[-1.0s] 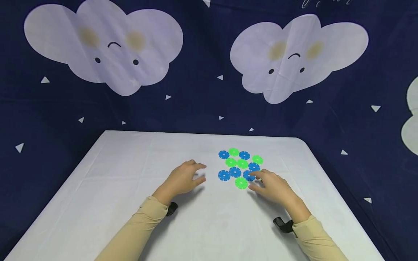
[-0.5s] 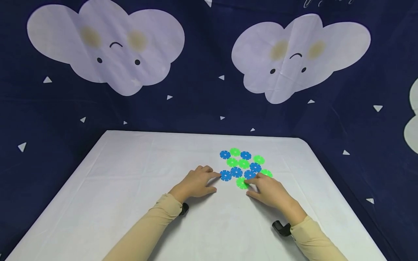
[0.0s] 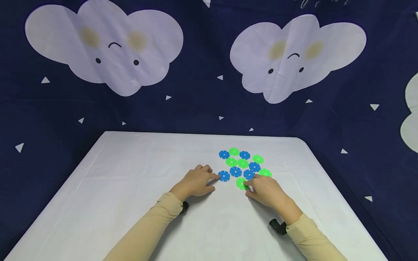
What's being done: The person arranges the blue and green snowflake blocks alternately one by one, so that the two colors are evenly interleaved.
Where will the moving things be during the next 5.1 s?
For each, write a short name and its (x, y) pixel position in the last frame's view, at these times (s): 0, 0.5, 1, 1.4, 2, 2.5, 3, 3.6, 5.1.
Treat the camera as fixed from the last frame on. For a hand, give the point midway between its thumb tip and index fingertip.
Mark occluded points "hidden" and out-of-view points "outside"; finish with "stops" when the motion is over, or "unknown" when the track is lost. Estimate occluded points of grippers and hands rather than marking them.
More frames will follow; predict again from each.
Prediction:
blue snowflake block: (224, 176) (214, 182) (213, 182) (214, 182) (214, 181) (214, 180) (213, 181) (212, 182) (152, 153)
left hand: (218, 184) (209, 189) (214, 184) (216, 183) (216, 184) (216, 184) (216, 184) (215, 186) (155, 153)

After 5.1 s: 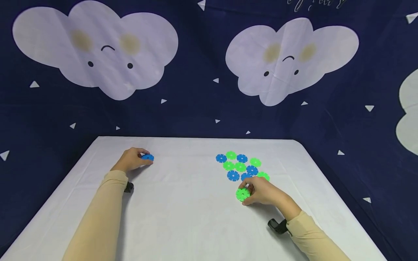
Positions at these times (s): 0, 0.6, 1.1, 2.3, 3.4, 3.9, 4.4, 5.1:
green snowflake block: (242, 194) (238, 193) (197, 166) (163, 156) (161, 158) stops
right hand: (242, 199) (237, 196) (196, 169) (162, 158) stops

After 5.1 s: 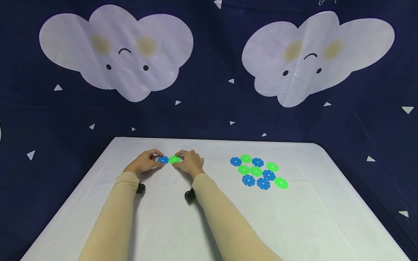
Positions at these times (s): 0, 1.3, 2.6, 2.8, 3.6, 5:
left hand: (164, 162) (177, 161) (174, 164) stops
right hand: (174, 161) (235, 150) (246, 159) (246, 159) (245, 159) (235, 161)

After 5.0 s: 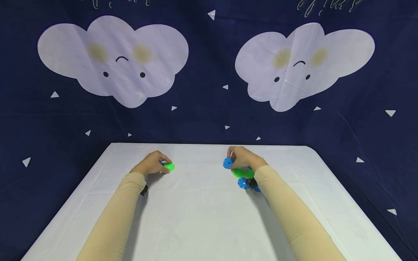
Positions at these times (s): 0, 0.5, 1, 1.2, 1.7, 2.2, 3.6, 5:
blue snowflake block: (228, 163) (227, 164) (221, 162) (214, 162) (198, 164) (187, 165) (180, 166) (180, 166)
right hand: (230, 165) (228, 166) (221, 164) (214, 164) (198, 165) (187, 166) (180, 167) (181, 166)

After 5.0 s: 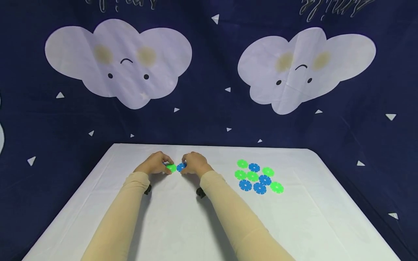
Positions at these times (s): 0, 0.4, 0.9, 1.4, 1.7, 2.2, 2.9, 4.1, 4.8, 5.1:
left hand: (172, 170) (173, 170) (173, 170) (179, 168) (184, 168) stops
right hand: (183, 167) (187, 167) (209, 160) (234, 157) (243, 162) (245, 163) (245, 164) (242, 161) stops

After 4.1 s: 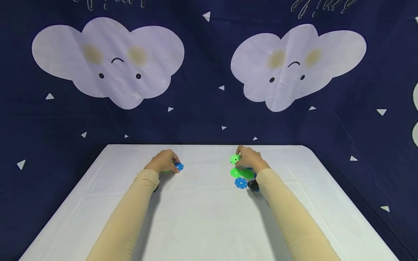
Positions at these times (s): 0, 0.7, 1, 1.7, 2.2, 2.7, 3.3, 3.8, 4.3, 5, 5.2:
green snowflake block: (235, 159) (235, 161) (235, 160) (228, 158) (216, 158) (205, 160) (194, 165) (190, 167) stops
right hand: (237, 160) (236, 161) (237, 162) (229, 159) (217, 158) (206, 161) (195, 166) (191, 169) stops

